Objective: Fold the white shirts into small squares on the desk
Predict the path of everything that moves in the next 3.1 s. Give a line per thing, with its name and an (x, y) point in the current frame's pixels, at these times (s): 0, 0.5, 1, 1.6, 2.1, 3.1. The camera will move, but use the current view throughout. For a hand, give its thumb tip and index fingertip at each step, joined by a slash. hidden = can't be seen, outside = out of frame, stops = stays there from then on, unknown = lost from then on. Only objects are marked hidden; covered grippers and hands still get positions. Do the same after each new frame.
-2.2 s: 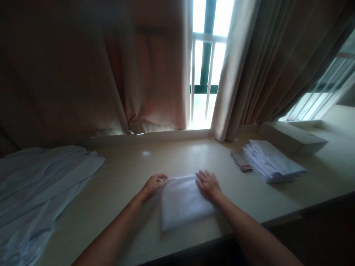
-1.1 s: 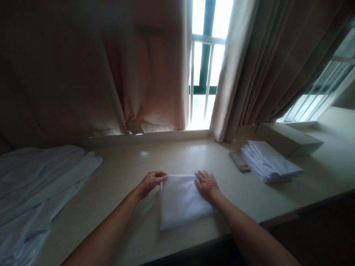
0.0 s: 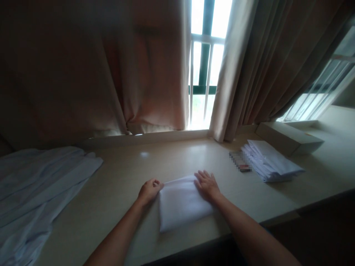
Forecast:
folded white shirt: (185, 202) (186, 199) (187, 207) (189, 212) (191, 212) (192, 211)
left hand: (163, 184)/(160, 185) (155, 198)/(152, 194) (160, 202)/(156, 196) (158, 203)/(157, 198) (159, 204)/(159, 201) (159, 204)/(160, 203)
right hand: (196, 181)/(195, 174) (205, 179)/(212, 174) (203, 198)/(205, 200) (208, 209)/(204, 208) (209, 208)/(201, 206) (210, 213)/(205, 206)

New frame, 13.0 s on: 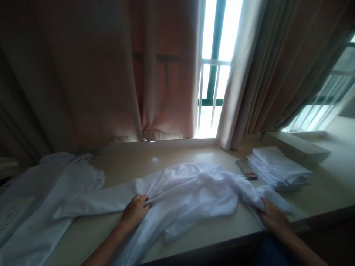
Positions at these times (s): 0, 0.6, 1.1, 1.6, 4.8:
white long-sleeved collared shirt: (186, 197) (187, 199) (188, 203) (197, 200) (187, 204)
left hand: (151, 203)/(150, 200) (143, 211)/(142, 208) unknown
right hand: (261, 209)/(259, 198) (265, 205)/(261, 197) (256, 202)/(258, 192) (245, 220)/(240, 211) (211, 198)/(209, 198)

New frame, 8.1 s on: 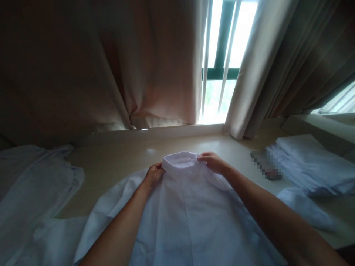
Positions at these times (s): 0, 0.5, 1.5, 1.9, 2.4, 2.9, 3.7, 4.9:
white long-sleeved collared shirt: (186, 214) (187, 217) (188, 215) (188, 215) (187, 216) (185, 220) (187, 214) (189, 242)
left hand: (170, 169)/(171, 164) (167, 161)/(171, 160) (170, 162)/(169, 159) (167, 163)/(169, 158) (171, 160)/(171, 162) (164, 160)/(163, 163) (166, 147)/(168, 148) (164, 161)/(165, 156)
right hand: (200, 159)/(200, 159) (202, 161)/(200, 157) (194, 156)/(195, 155) (199, 156)/(196, 153) (195, 158)/(194, 151) (198, 154)/(196, 157) (200, 146)/(199, 144) (218, 162)/(214, 149)

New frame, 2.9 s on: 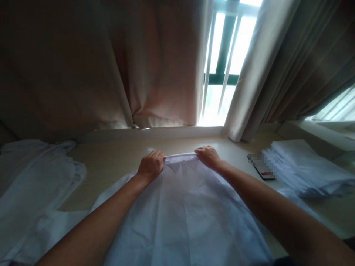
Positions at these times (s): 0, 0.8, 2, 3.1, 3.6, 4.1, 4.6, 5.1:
white long-sleeved collared shirt: (183, 214) (186, 208) (188, 232) (199, 225) (188, 225) (183, 230) (183, 217) (183, 210)
left hand: (165, 158)/(164, 160) (168, 145)/(169, 146) (167, 157)/(168, 153) (157, 251)/(154, 204) (150, 245)/(148, 199) (160, 207)/(155, 203) (169, 169)/(168, 169) (159, 153)/(156, 154)
right hand: (197, 154)/(196, 157) (200, 145)/(199, 143) (216, 160)/(212, 149) outside (311, 253)/(297, 230) (217, 188)/(214, 180) (211, 173)/(211, 174) (220, 154)/(218, 155)

